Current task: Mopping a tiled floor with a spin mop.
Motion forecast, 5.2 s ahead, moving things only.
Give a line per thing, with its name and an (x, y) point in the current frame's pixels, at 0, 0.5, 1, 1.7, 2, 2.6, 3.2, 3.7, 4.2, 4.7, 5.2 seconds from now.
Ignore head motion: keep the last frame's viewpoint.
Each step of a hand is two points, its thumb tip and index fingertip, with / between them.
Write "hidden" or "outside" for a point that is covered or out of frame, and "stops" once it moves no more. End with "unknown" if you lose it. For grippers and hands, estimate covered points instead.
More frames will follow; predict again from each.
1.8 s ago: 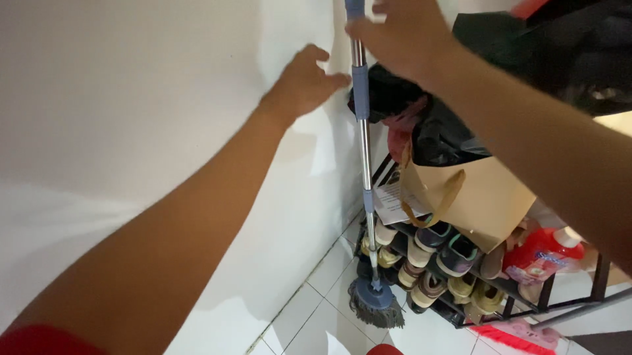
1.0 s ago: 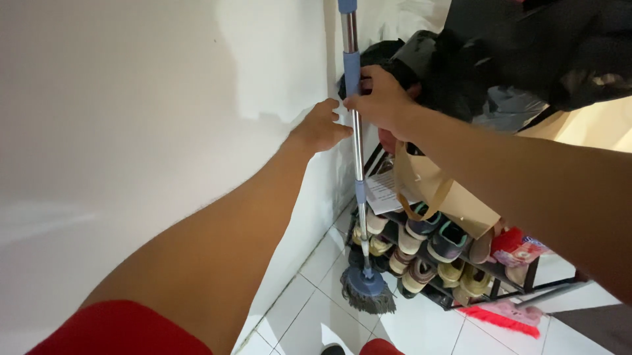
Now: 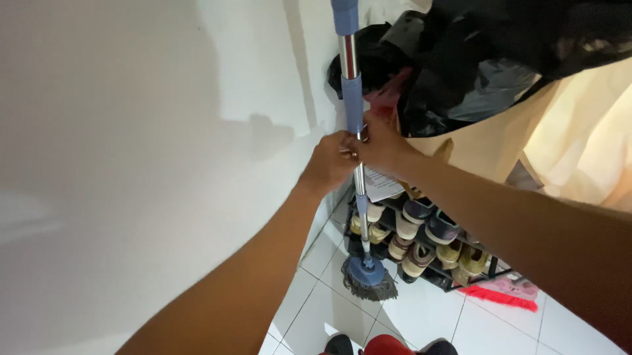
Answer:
blue spin mop with metal handle: (359, 177) (405, 185) (373, 206) (300, 251) (323, 280) outside outside outside outside outside outside
left hand: (360, 156)/(360, 147) (423, 173)/(432, 159) (395, 214)/(416, 196) (303, 265)/(302, 262) (326, 283)/(336, 293) outside outside outside outside outside outside
right hand: (348, 143)/(353, 131) (415, 155)/(424, 149) (398, 186)/(401, 187) (297, 223)/(283, 242) (331, 267)/(299, 282) outside unknown

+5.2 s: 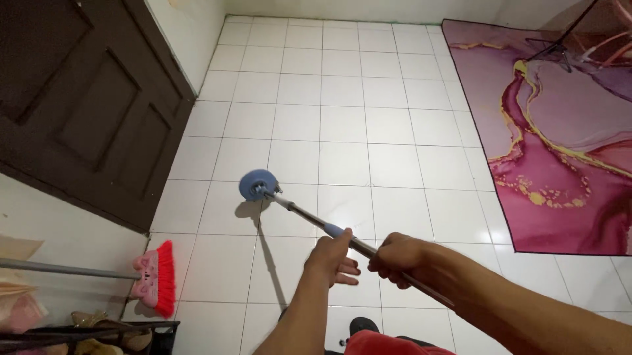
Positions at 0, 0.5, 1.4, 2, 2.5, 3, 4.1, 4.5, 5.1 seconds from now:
blue spin mop with metal handle: (357, 246) (332, 227) (321, 262) (321, 273) (314, 280) (270, 240) (267, 131) (271, 93) (261, 49)
left hand: (349, 229)/(348, 246) (326, 214)/(312, 221) (327, 257)/(325, 264) (318, 265)/(319, 261) (305, 268)/(304, 265) (286, 243)/(294, 255) (286, 143)/(287, 145) (291, 104)/(288, 106) (276, 59)/(271, 61)
right hand: (372, 267)/(378, 270) (339, 242)/(339, 245) (324, 276)/(330, 276) (325, 292)/(336, 292) (338, 321)/(344, 314) (286, 271)/(301, 277) (283, 144)/(285, 145) (285, 103)/(286, 105) (270, 58)/(267, 60)

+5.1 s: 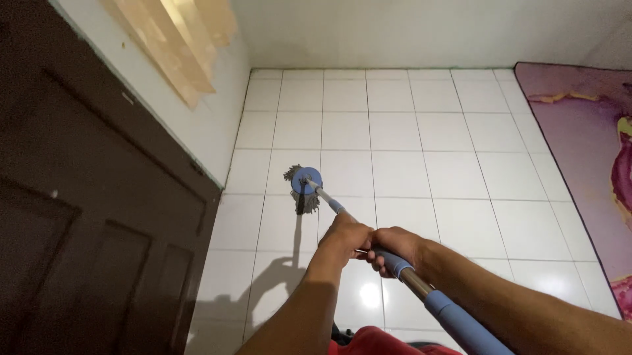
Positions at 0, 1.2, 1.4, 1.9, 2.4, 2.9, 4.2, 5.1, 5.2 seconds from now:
blue spin mop with metal handle: (349, 216) (333, 96) (331, 80) (315, 51) (290, 23) (314, 43) (344, 64) (350, 76) (349, 76)
left hand: (371, 230)/(363, 230) (344, 84)/(350, 103) (339, 49)/(352, 80) (331, 4)/(336, 30) (315, 16)/(319, 33) (330, 45)/(332, 61) (350, 75)/(353, 88) (373, 88)/(368, 101) (372, 89)/(370, 101)
right hand: (367, 242)/(364, 248) (346, 102)/(347, 108) (338, 81)/(341, 90) (320, 63)/(321, 74) outside/(302, 38) (329, 51)/(334, 62) (355, 74)/(357, 85) (396, 76)/(404, 80) (402, 82)/(401, 80)

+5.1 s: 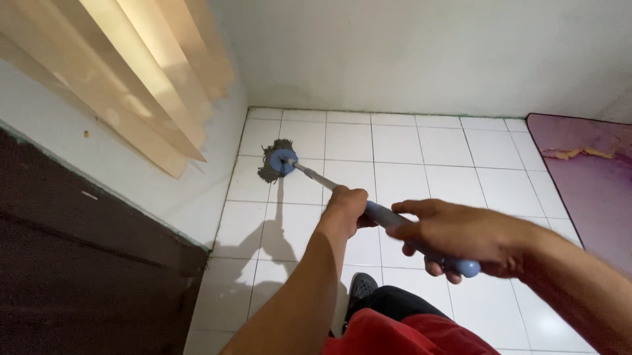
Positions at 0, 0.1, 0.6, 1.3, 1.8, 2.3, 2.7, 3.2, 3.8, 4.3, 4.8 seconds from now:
blue spin mop with metal handle: (336, 188) (334, 189) (306, 148) (307, 128) (331, 162) (339, 167) (315, 132) (293, 108) (319, 126) (370, 169) (354, 170)
left hand: (364, 194)/(358, 202) (363, 193)/(361, 201) (317, 174)/(316, 185) (309, 159)/(310, 170) (354, 162)/(353, 173) (362, 172)/(359, 179) (338, 137)/(347, 147) (304, 116)/(306, 128) (325, 134)/(326, 149) (403, 171)/(402, 178) (379, 164)/(383, 179)
right hand: (388, 229)/(400, 213) (396, 240)/(396, 214) (335, 166)/(339, 168) (333, 140)/(338, 144) (372, 193)/(370, 196) (385, 203)/(382, 203) (360, 145)/(343, 154) (329, 110)/(331, 115) (364, 136)/(358, 145) (467, 194)/(461, 180) (426, 198)/(422, 198)

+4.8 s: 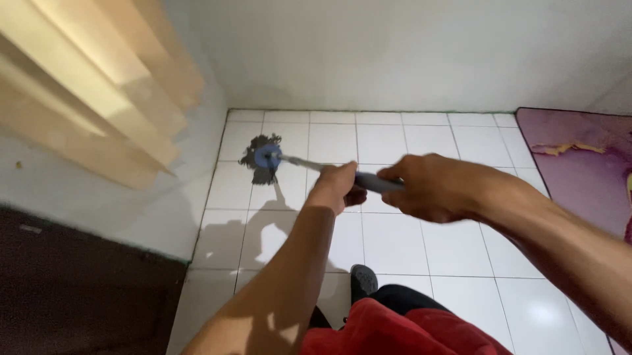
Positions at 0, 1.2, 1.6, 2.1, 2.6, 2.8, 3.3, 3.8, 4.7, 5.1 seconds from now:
blue spin mop with metal handle: (326, 170) (301, 139) (319, 156) (302, 144) (270, 132) (279, 141) (303, 168) (287, 152) (289, 168) (311, 160)
left hand: (354, 163)/(360, 178) (325, 139)/(326, 152) (350, 158)/(351, 165) (323, 142)/(331, 151) (294, 140)/(299, 148) (307, 144)/(313, 153) (344, 171)/(348, 180) (316, 157)/(327, 160) (324, 158)/(329, 168) (341, 152)/(344, 163)
right hand: (392, 197)/(391, 197) (357, 154)/(351, 162) (409, 177)/(400, 177) (355, 158)/(345, 161) (311, 140)/(316, 145) (319, 155)/(323, 160) (400, 200)/(395, 186) (328, 166)/(328, 167) (372, 184)/(360, 168) (392, 171)/(368, 157)

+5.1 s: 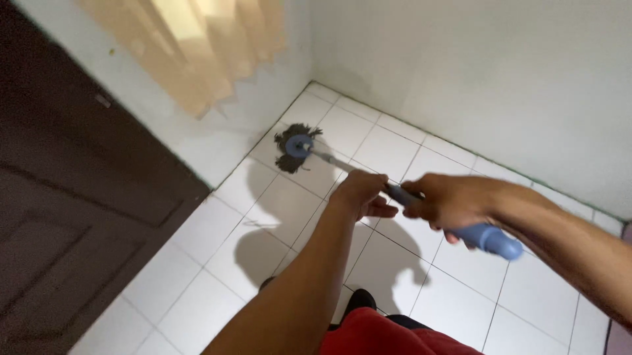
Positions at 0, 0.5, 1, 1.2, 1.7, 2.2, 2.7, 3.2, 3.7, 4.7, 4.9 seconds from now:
blue spin mop with metal handle: (351, 170) (355, 174) (373, 208) (374, 235) (406, 231) (422, 208) (435, 199) (437, 221) (390, 197) (399, 220) (415, 227)
left hand: (385, 175)/(383, 187) (374, 177)/(373, 188) (384, 210)/(380, 214) (401, 227)/(395, 236) (416, 225)/(424, 233) (437, 205)/(436, 214) (437, 199)/(434, 209) (443, 212)/(452, 220) (399, 194)/(405, 199) (403, 208)/(407, 216) (429, 216)/(436, 228)
right hand: (424, 219)/(407, 192) (382, 188)/(395, 194) (427, 246)/(428, 246) (481, 303)/(466, 272) (463, 268)/(462, 267) (454, 221)/(461, 223) (470, 208)/(481, 209) (554, 255)/(548, 245) (438, 231)/(449, 222) (510, 260)/(492, 244) (561, 275)/(533, 249)

